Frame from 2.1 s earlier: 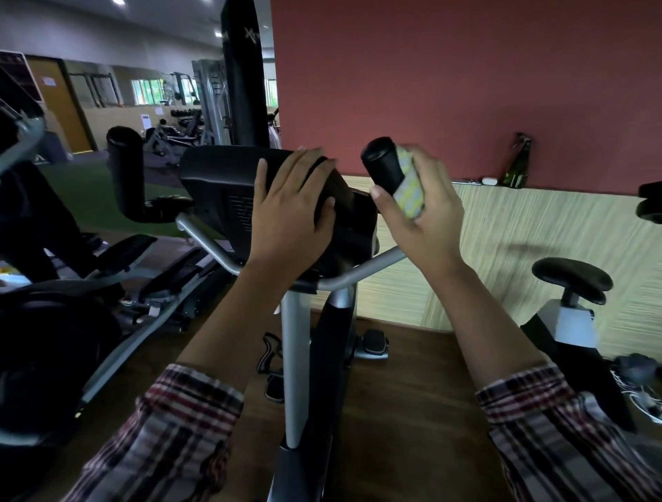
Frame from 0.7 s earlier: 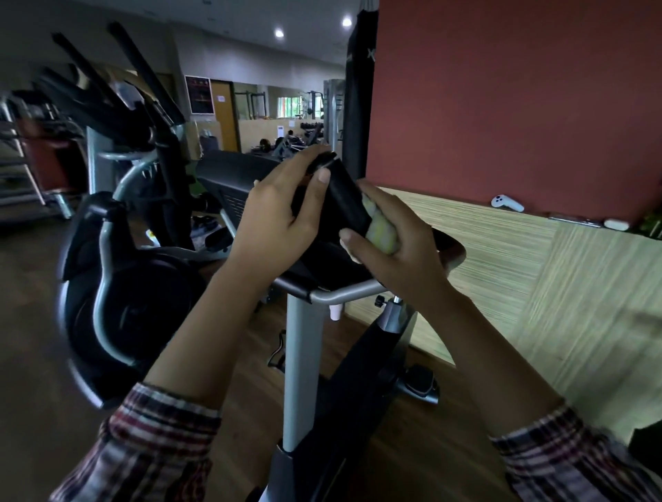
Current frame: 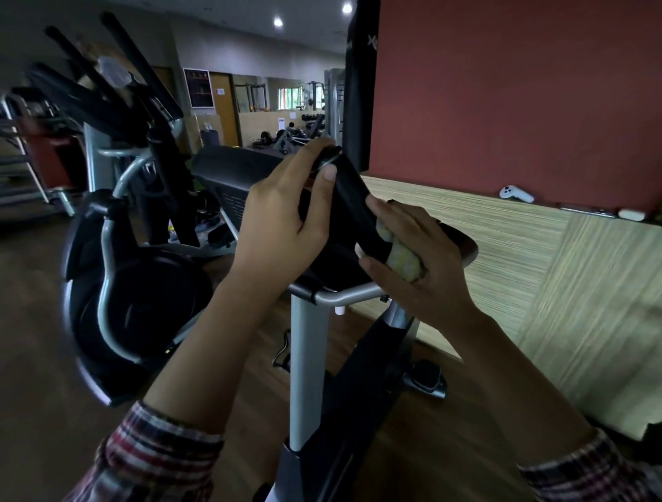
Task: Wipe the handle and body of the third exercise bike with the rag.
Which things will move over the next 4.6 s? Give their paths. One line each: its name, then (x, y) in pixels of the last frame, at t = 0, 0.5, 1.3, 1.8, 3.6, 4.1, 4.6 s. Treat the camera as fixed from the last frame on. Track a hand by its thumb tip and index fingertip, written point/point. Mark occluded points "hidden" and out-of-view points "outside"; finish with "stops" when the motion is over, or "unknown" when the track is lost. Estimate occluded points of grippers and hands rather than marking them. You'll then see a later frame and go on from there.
yellow and grey striped rag: (402, 257) (404, 252) (425, 263) (428, 268) hidden (444, 252) (439, 267)
left hand: (324, 163)/(325, 138) (334, 165)/(332, 136) (349, 180)/(323, 140) (363, 192)/(355, 171) unknown
right hand: (364, 250)/(376, 198) (369, 273)/(355, 231) (412, 285)/(382, 226) (411, 280)/(392, 229) unknown

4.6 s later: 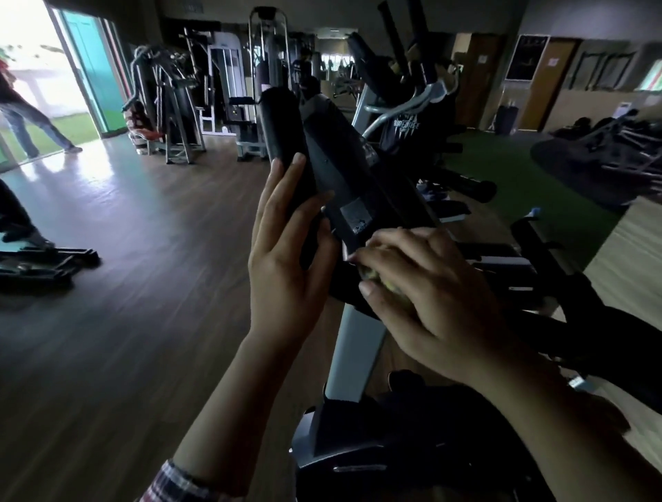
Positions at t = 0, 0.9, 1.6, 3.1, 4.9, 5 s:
yellow and grey striped rag: (383, 282) hidden (512, 338) (551, 336) hidden (615, 265)
left hand: (321, 219)/(325, 198) (342, 232)/(349, 219) (423, 274)/(408, 267) (489, 307)/(481, 298) (633, 342)/(609, 300) (636, 342)/(614, 299)
right hand: (367, 274)/(356, 251) (468, 280)/(452, 270) (503, 289)/(470, 281) (576, 311)/(563, 292) unknown

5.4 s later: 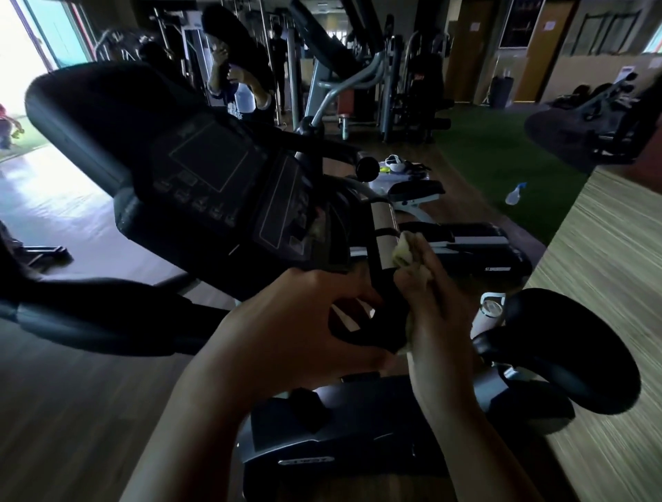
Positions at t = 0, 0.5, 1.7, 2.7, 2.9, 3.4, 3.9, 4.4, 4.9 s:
yellow and grey striped rag: (407, 254) (397, 212) (380, 218) (358, 207) (365, 210) (382, 217) (401, 226) (410, 227) (365, 307)
left hand: (403, 361)/(401, 303) (413, 330)/(401, 283) (424, 321)/(402, 272) (435, 319)/(401, 265) (433, 317)/(405, 257) (431, 320)/(407, 271) (428, 323)/(401, 277) (435, 330)/(405, 283) (426, 330)/(413, 275)
right hand: (397, 268)/(405, 234) (396, 225)/(387, 206) (369, 244)/(350, 240) (368, 190)/(351, 204) unknown

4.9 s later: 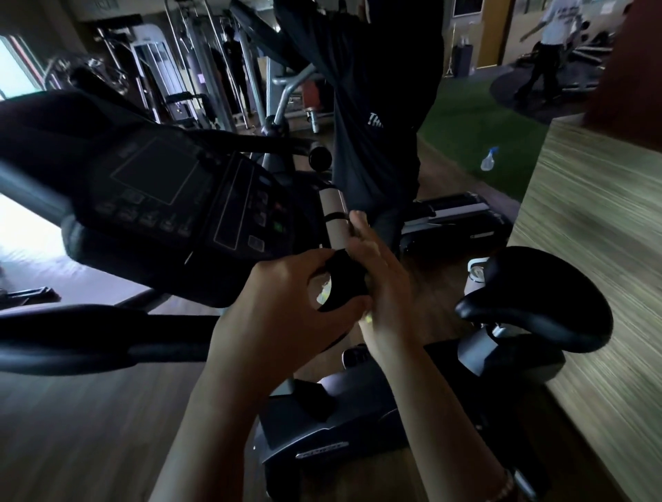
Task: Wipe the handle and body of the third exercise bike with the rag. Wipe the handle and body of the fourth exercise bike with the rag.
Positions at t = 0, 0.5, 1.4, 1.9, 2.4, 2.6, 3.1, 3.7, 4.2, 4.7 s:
yellow and grey striped rag: (325, 290) (360, 226) (306, 433) outside outside (56, 494) (92, 361) (135, 293) (143, 255) (163, 209)
left hand: (374, 299)/(358, 251) (363, 303)/(354, 285) (278, 460)/(288, 411) outside/(140, 488) outside outside/(15, 490) (64, 362)/(72, 353) (131, 283)/(142, 276) (155, 246)/(167, 243) (178, 200)/(190, 190)
right hand: (345, 244)/(345, 214) (349, 242)/(355, 219) (301, 401)/(297, 389) (152, 478)/(167, 447) (39, 499)/(61, 469) (36, 472)/(58, 445) (78, 346)/(91, 333) (132, 272)/(149, 269) (146, 238)/(161, 234) (161, 190)/(177, 183)

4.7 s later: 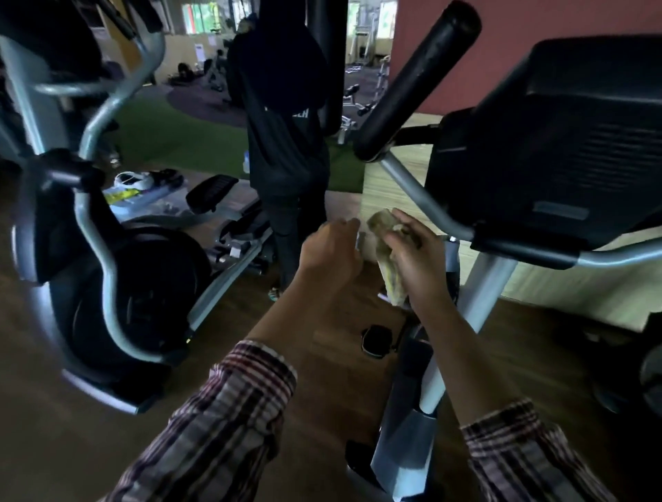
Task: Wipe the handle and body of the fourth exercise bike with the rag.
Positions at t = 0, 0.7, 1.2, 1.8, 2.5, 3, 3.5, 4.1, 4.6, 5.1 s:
yellow and grey striped rag: (389, 257) (425, 161) (464, 7) (456, 13) (452, 36) (449, 51) (454, 43) (436, 20) (424, 65) (433, 35)
left hand: (356, 247)/(356, 226) (364, 172)/(378, 148) (373, 124)/(385, 90) (389, 109)/(400, 71) (376, 117)/(394, 80) (380, 118)/(402, 80) (377, 111)/(412, 62) (370, 113)/(412, 69) (364, 114)/(391, 60) (364, 117)/(401, 70)
right hand: (382, 230)/(389, 210) (427, 139)/(457, 115) (450, 5)/outside outside unknown

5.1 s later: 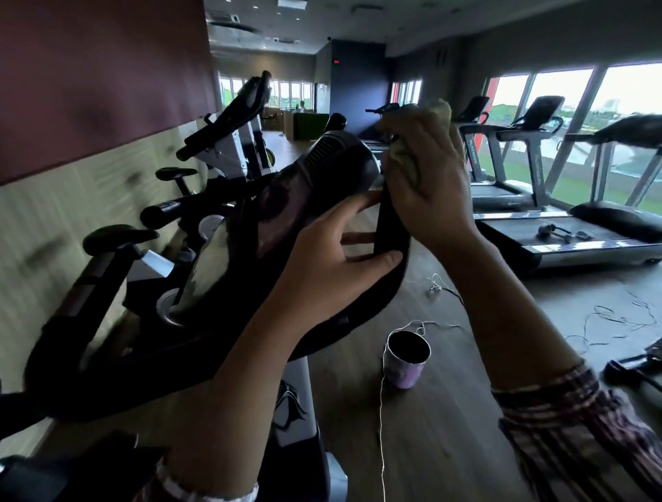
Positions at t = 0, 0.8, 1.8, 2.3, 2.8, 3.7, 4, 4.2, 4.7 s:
yellow and grey striped rag: (411, 153) (409, 170) (399, 170) (400, 201) (391, 251) (401, 259) (303, 306) (330, 266) (297, 299)
left hand: (402, 254)/(394, 190) (378, 273)/(385, 219) (362, 286)/(368, 273) (329, 315)/(339, 287) (320, 315)/(333, 285) (268, 336)/(287, 295) (230, 354)/(255, 310) (204, 362)/(236, 316) (168, 368)/(209, 329)
right hand: (392, 157)/(380, 129) (399, 163)/(418, 129) (378, 185)/(376, 161) (372, 204)/(400, 155) (368, 237)/(398, 199) (357, 265)/(362, 236) (282, 281)/(291, 255) (301, 269)/(318, 251) (260, 301)/(281, 284)

